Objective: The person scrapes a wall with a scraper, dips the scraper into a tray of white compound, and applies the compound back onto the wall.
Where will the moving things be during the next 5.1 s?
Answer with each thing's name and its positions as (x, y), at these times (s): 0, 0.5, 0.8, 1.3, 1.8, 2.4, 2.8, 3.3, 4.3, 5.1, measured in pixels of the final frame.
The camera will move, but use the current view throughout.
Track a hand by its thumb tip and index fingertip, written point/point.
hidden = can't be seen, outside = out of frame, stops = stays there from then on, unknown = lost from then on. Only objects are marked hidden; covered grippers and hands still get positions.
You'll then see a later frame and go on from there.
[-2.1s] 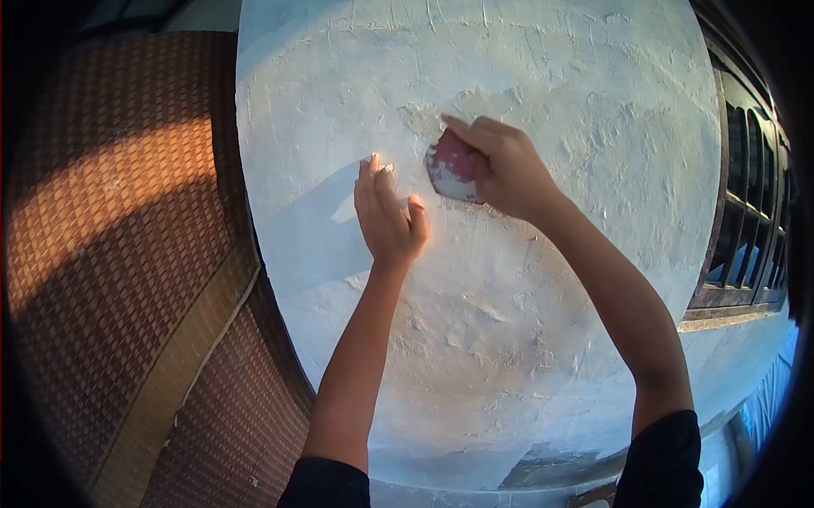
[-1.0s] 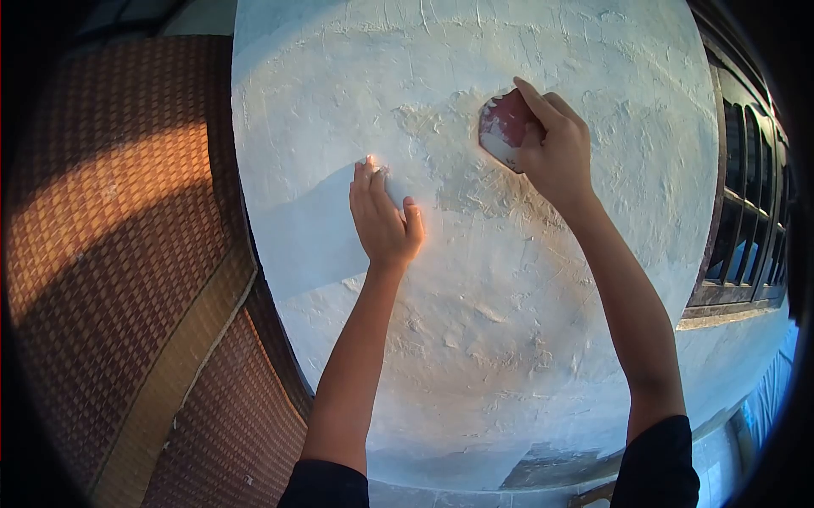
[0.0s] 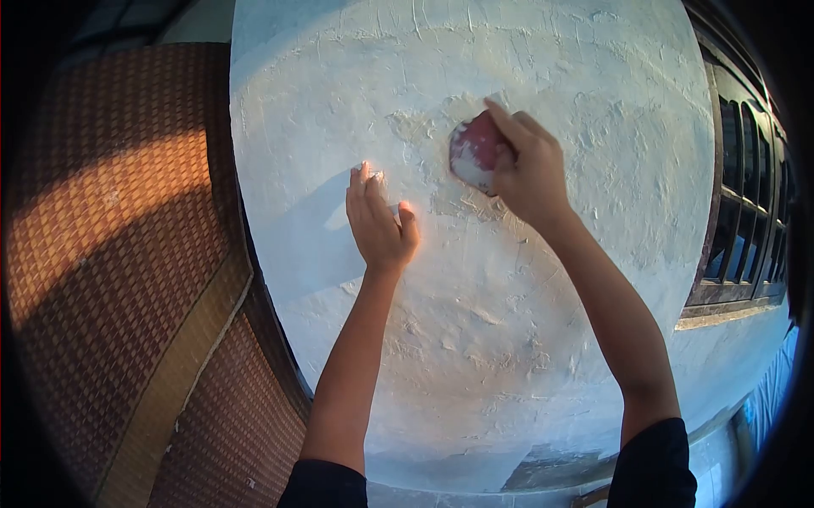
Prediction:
red plastic scraper: (476, 154) (495, 149) (472, 176) (446, 169) (429, 119) (411, 122) (415, 86) (423, 110) (439, 59) (402, 115)
left hand: (404, 200)/(378, 172) (402, 200)/(376, 172) (401, 200)/(374, 172) (399, 200)/(372, 174) (383, 196)/(354, 170) unknown
right hand: (493, 154)/(487, 105) (525, 144)/(510, 103) (487, 174)/(470, 128) (474, 160)/(435, 126) (438, 108)/(426, 82) (433, 108)/(402, 81) (423, 72)/(408, 49) (429, 94)/(409, 68) (456, 52)/(439, 21) (406, 93)/(389, 77)

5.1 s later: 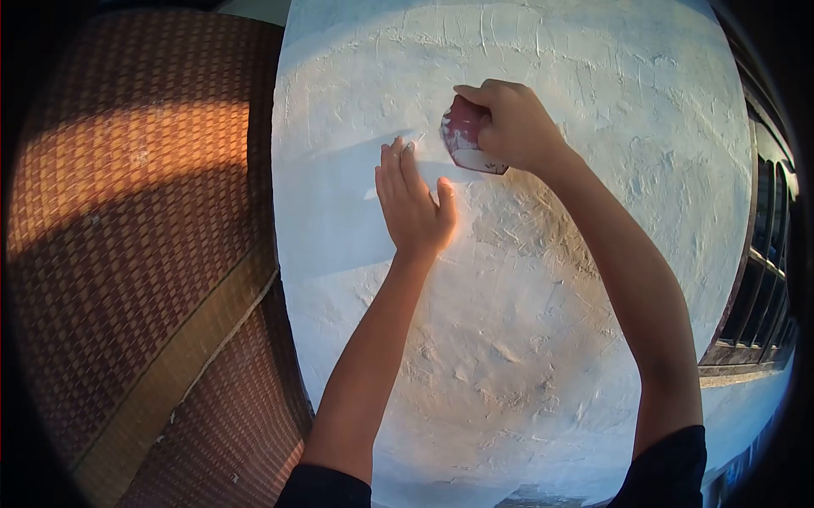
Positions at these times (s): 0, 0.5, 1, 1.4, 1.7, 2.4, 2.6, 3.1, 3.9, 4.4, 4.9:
red plastic scraper: (471, 135) (461, 125) (503, 111) (502, 110) (512, 106) (493, 125) (524, 93) (485, 140) (525, 106) (487, 135) (523, 94)
right hand: (479, 114)/(463, 93) (475, 113)/(453, 84) (521, 101)/(509, 66) (512, 101)/(503, 72) (522, 97)/(518, 78) (509, 115)/(496, 81) (533, 90)/(531, 56) (493, 117)/(482, 96) (537, 101)/(535, 69) (509, 124)/(481, 93) (536, 86)/(532, 57)

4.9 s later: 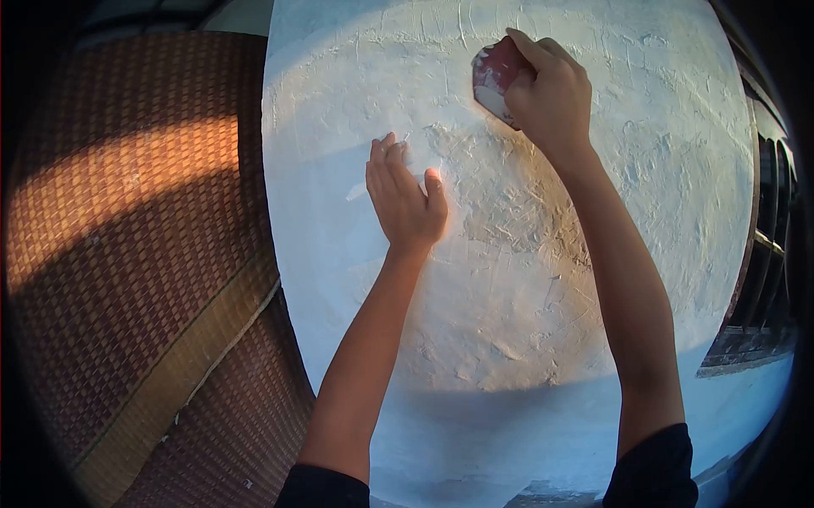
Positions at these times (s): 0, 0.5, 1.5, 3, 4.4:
red plastic scraper: (500, 81) (483, 119) (467, 71) (493, 91) (485, 136)
left hand: (433, 168)/(400, 143) (429, 169)/(400, 141) (411, 172)/(378, 142) (426, 165)/(395, 138) (433, 168)/(402, 141)
right hand: (512, 71)/(505, 41) (492, 102)/(479, 76) (474, 62)/(466, 37) (508, 80)/(497, 51) (499, 120)/(483, 86)

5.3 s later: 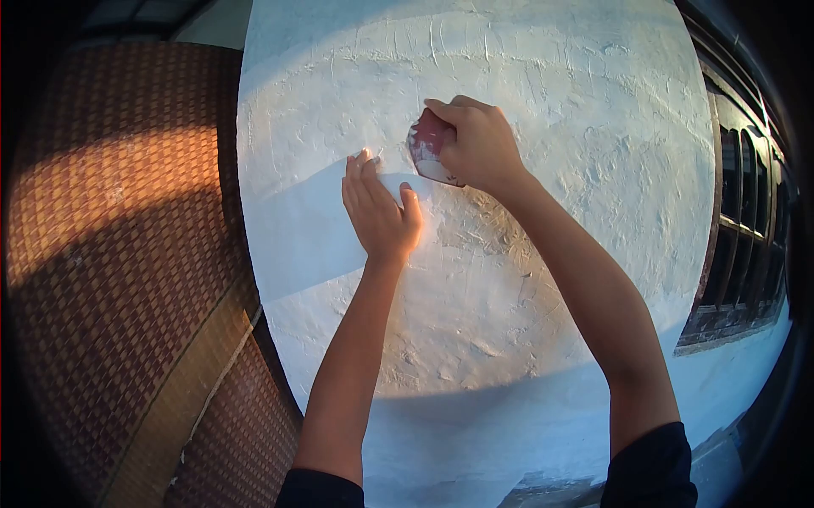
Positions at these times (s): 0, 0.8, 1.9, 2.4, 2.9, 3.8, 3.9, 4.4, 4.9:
red plastic scraper: (435, 147) (486, 115) (429, 196) (467, 176) (446, 222) (509, 213) (520, 211) (538, 207) (553, 191)
left hand: (404, 183)/(376, 158) (386, 183)/(356, 156) (355, 182)/(328, 157) (354, 182)/(327, 156) (385, 202)/(363, 178) (429, 204)/(405, 182) (431, 205)/(406, 182) unknown
right hand: (444, 130)/(431, 99) (510, 108)/(496, 71) (458, 184)/(434, 147) (497, 172)/(480, 125) (474, 217)/(444, 177) (538, 207)/(517, 170) (543, 203)/(525, 167) (562, 210)/(555, 169) (575, 194)/(573, 156)

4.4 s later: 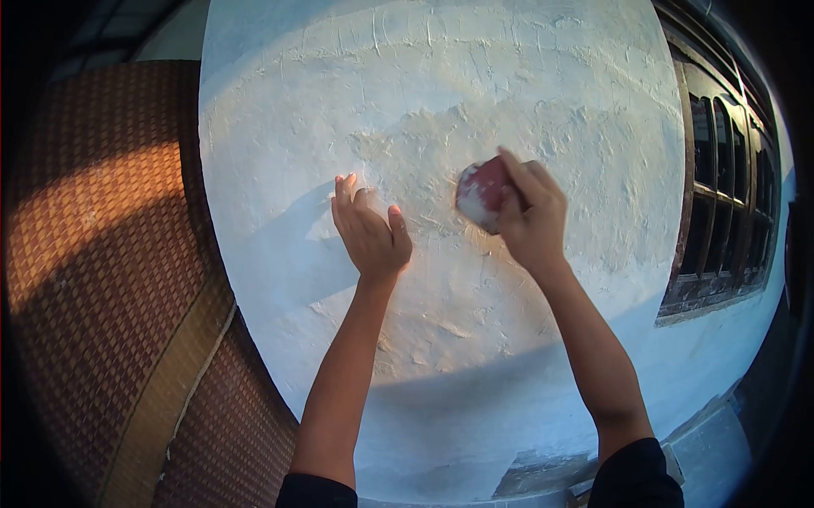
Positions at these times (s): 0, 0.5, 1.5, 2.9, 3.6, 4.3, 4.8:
red plastic scraper: (486, 194) (503, 177) (536, 185) (611, 278) (615, 229) (592, 236) (605, 203)
right hand: (513, 195)/(500, 154) (526, 177)/(520, 139) (558, 183)/(558, 151) (623, 274)/(626, 257) (626, 224)/(628, 206) (603, 230)/(601, 209) (606, 209)/(607, 188)

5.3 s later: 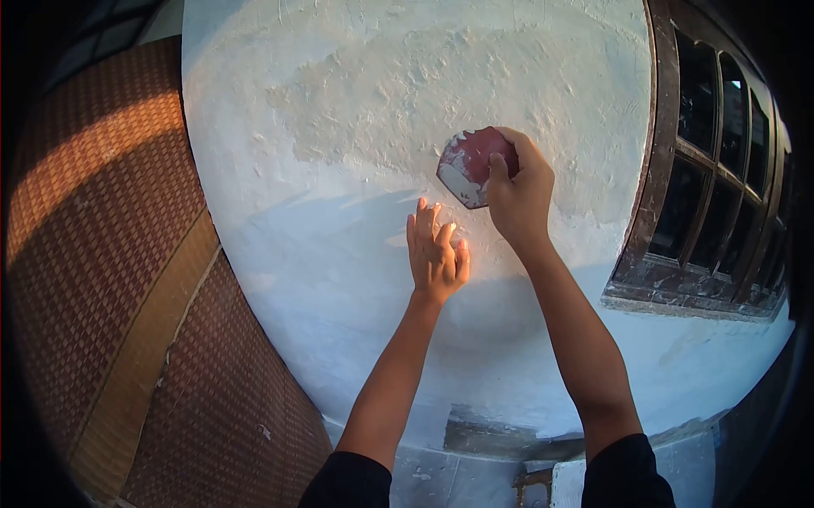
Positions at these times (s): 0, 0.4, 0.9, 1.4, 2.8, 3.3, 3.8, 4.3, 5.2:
red plastic scraper: (474, 166) (511, 250) (570, 346) (544, 428) (611, 465) (626, 452) (635, 458) (624, 459) (623, 459)
left hand: (463, 240)/(449, 219) (477, 317)/(461, 297) (528, 403)/(522, 387) (505, 462)/(504, 452) (589, 500)/(586, 492) (603, 486)/(600, 478) (613, 483)/(609, 476) (603, 491)/(599, 483) (604, 493)/(599, 485)
right hand: (497, 157)/(495, 133) (532, 239)/(529, 224) (585, 340)/(583, 327) (557, 425)/(555, 414) (618, 462)/(615, 456) (632, 450)/(629, 445) (638, 458)/(637, 454) (627, 460)/(626, 456) (628, 459)/(627, 455)

